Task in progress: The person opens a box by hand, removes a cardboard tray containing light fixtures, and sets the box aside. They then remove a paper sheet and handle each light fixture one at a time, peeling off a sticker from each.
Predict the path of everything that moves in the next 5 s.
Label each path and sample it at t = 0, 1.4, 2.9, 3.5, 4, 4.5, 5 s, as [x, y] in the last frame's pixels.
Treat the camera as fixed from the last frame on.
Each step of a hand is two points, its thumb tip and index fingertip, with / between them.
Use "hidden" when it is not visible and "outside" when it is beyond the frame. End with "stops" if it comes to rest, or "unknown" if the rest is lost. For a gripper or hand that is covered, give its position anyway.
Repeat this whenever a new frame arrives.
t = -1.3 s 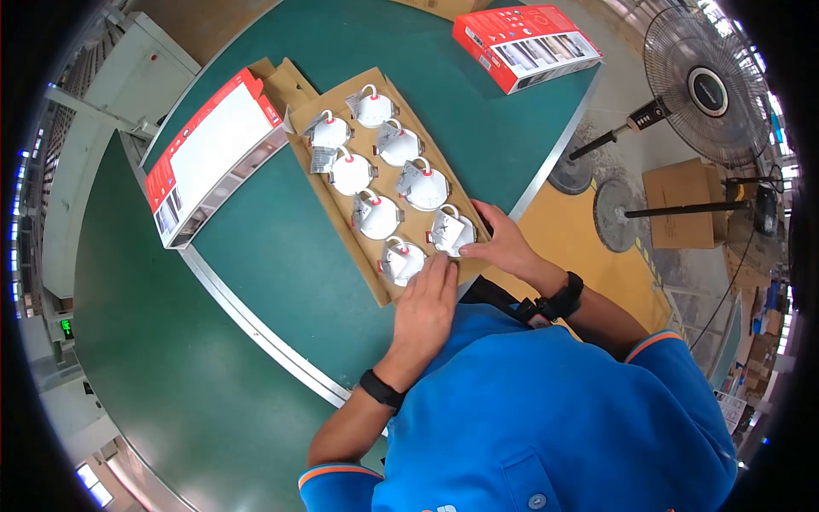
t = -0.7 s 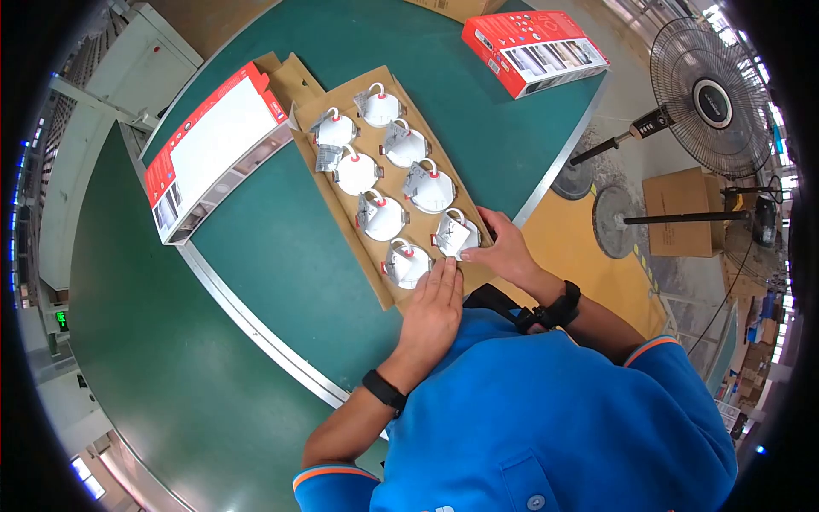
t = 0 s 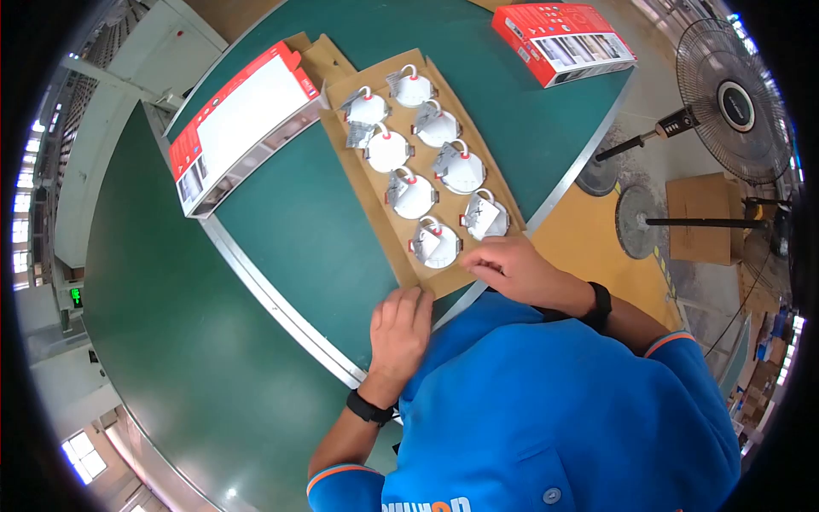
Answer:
left hand: [426, 313]/[432, 292] [427, 291]/[427, 282] [428, 219]/[440, 188] [445, 216]/[448, 187] stops
right hand: [476, 264]/[471, 257] [438, 265]/[457, 264] [467, 179]/[473, 168] [466, 181]/[486, 171] [466, 183]/[488, 177] [464, 185]/[487, 177] [488, 159]/[489, 153]

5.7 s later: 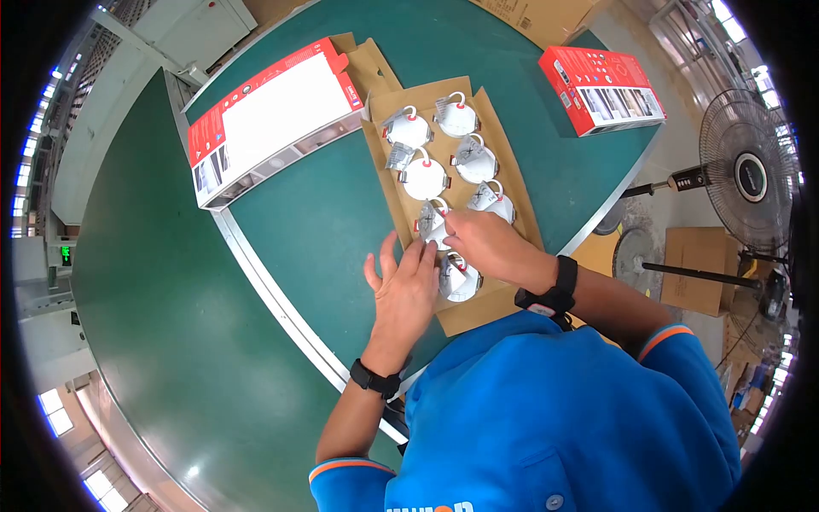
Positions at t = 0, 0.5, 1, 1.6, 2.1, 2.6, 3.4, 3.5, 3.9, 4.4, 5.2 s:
left hand: [430, 272]/[430, 245] [427, 271]/[429, 245] [428, 269]/[427, 246] [427, 224]/[434, 207] [472, 206]/[470, 181] [470, 208]/[466, 180] unknown
right hand: [452, 237]/[455, 229] [441, 237]/[456, 232] [442, 239]/[456, 238] [494, 158]/[489, 157] [485, 172]/[489, 168] [479, 178]/[492, 170] [479, 178]/[486, 168] [478, 178]/[485, 169] [492, 153]/[491, 149] [462, 126]/[466, 122] [451, 135]/[465, 128]

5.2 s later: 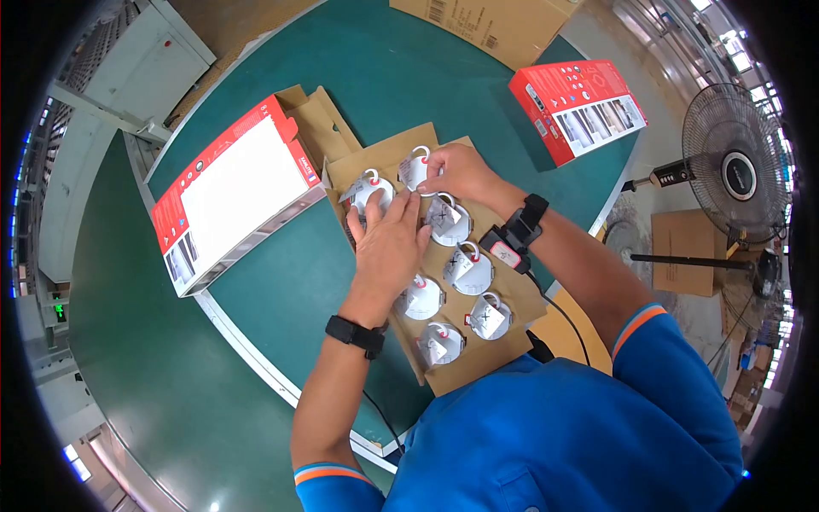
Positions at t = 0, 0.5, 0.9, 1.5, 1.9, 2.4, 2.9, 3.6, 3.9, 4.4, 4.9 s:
left hand: [424, 230]/[413, 195] [418, 235]/[412, 203] [370, 254]/[357, 233] [373, 247]/[356, 227] [371, 247]/[354, 224] [374, 244]/[355, 210] [377, 244]/[358, 212] [369, 254]/[366, 229] [368, 257]/[361, 233] [379, 300]/[380, 274] [380, 298]/[385, 270]
right hand: [419, 194]/[433, 182] [434, 168]/[442, 175] [428, 180]/[425, 183] [434, 192]/[436, 183] [434, 185]/[436, 178] [383, 203]/[393, 201] [371, 207]/[390, 206] [388, 195]/[400, 205] [408, 215]/[417, 219] [398, 255]/[408, 252] [401, 261]/[408, 252]

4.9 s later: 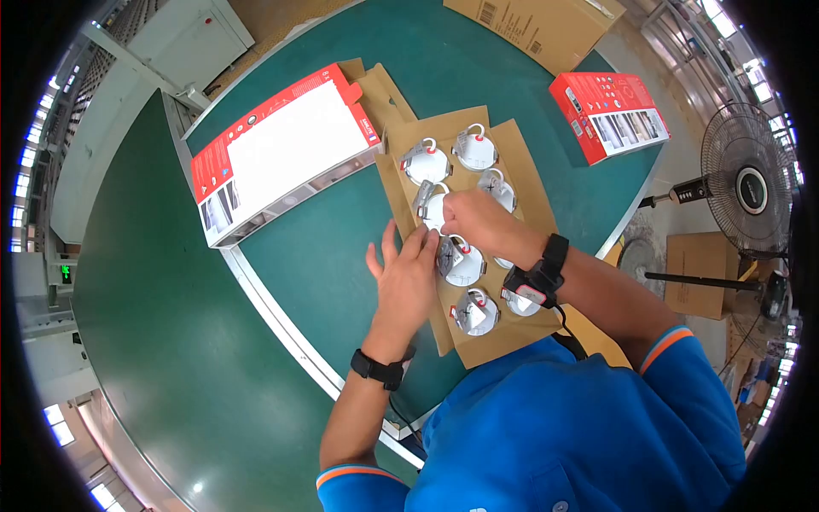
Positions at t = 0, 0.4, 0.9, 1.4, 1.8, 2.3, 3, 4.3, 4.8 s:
cardboard tray of white light fixtures: [472, 228] [474, 228] [475, 229] [478, 227] [477, 225] [474, 227] [474, 226] [480, 227] [489, 234]
left hand: [426, 263]/[433, 235] [423, 263]/[434, 233] [423, 263]/[434, 234] [423, 264]/[434, 232] [422, 265]/[434, 232] [422, 263]/[433, 233] [422, 262]/[433, 231] [426, 264]/[436, 231] [447, 325]/[453, 306]
right hand: [447, 230]/[455, 223] [445, 227]/[456, 222] [442, 223]/[454, 219] [518, 203]/[514, 202] [454, 227]/[458, 224] [445, 225]/[453, 221] [443, 223]/[453, 221] [471, 212]/[470, 216] [510, 271]/[510, 259]

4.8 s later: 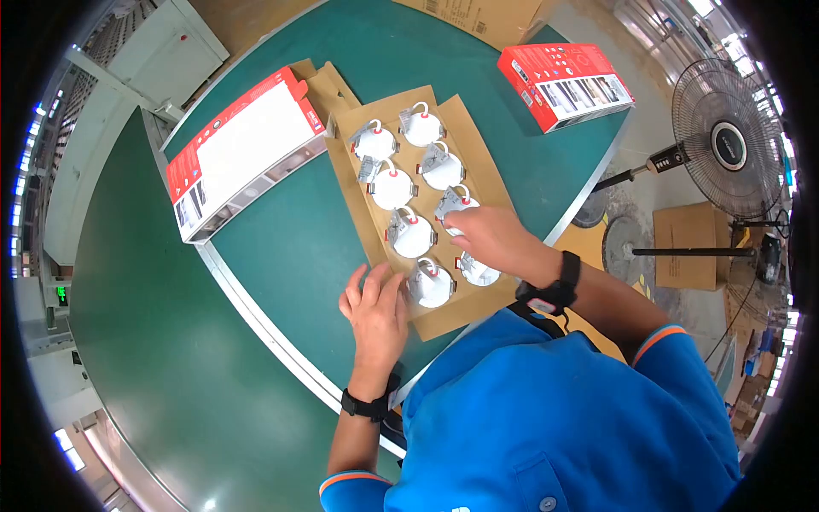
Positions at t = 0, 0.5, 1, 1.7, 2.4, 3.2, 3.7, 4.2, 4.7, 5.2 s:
left hand: [397, 297]/[400, 277] [394, 301]/[398, 287] [406, 309]/[407, 293] [429, 317]/[432, 309] [433, 314]/[436, 307] [447, 343]/[413, 329] [463, 287]/[451, 276] [466, 296]/[449, 285] [467, 288]/[455, 283] [461, 289]/[448, 279]
right hand: [457, 240]/[456, 228] [453, 229]/[452, 226] [457, 258]/[452, 253] [465, 264]/[469, 265] [474, 254]/[476, 252] [537, 233]/[537, 213] [512, 257]/[501, 250] [519, 270]/[506, 261] [520, 293]/[518, 286] [451, 284]/[456, 280]

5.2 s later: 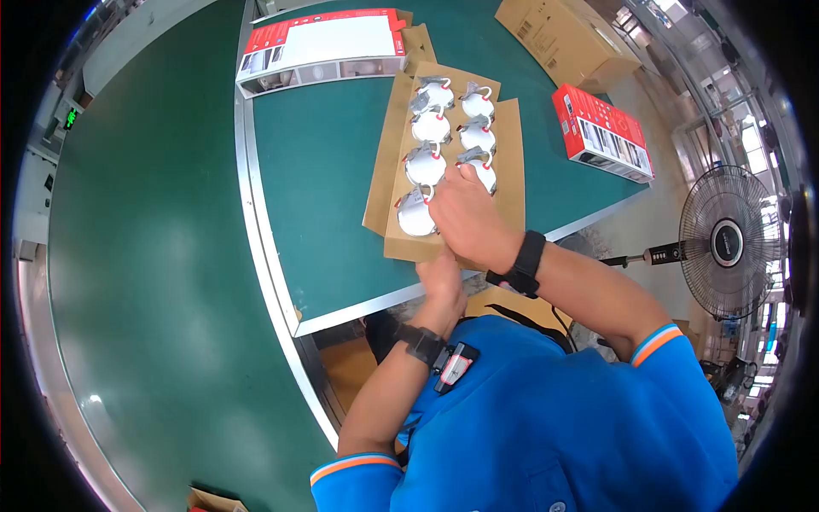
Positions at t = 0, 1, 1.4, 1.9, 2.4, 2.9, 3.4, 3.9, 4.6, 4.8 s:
left hand: [449, 236]/[439, 228] [451, 241]/[438, 232] [453, 241]/[439, 230] [452, 241]/[438, 229] [447, 234]/[433, 224] [374, 224]/[357, 218] [391, 210]/[389, 208] [395, 213]/[396, 215] [405, 213]/[408, 211] [406, 211]/[408, 207]
right hand: [447, 214]/[452, 216] [466, 199]/[466, 202] [456, 211]/[458, 212] [454, 211]/[457, 211] [450, 213]/[448, 206] [678, 483]/[648, 497] [444, 251]/[435, 248] [421, 229]/[418, 209] [433, 244]/[428, 218] [432, 242]/[425, 225]

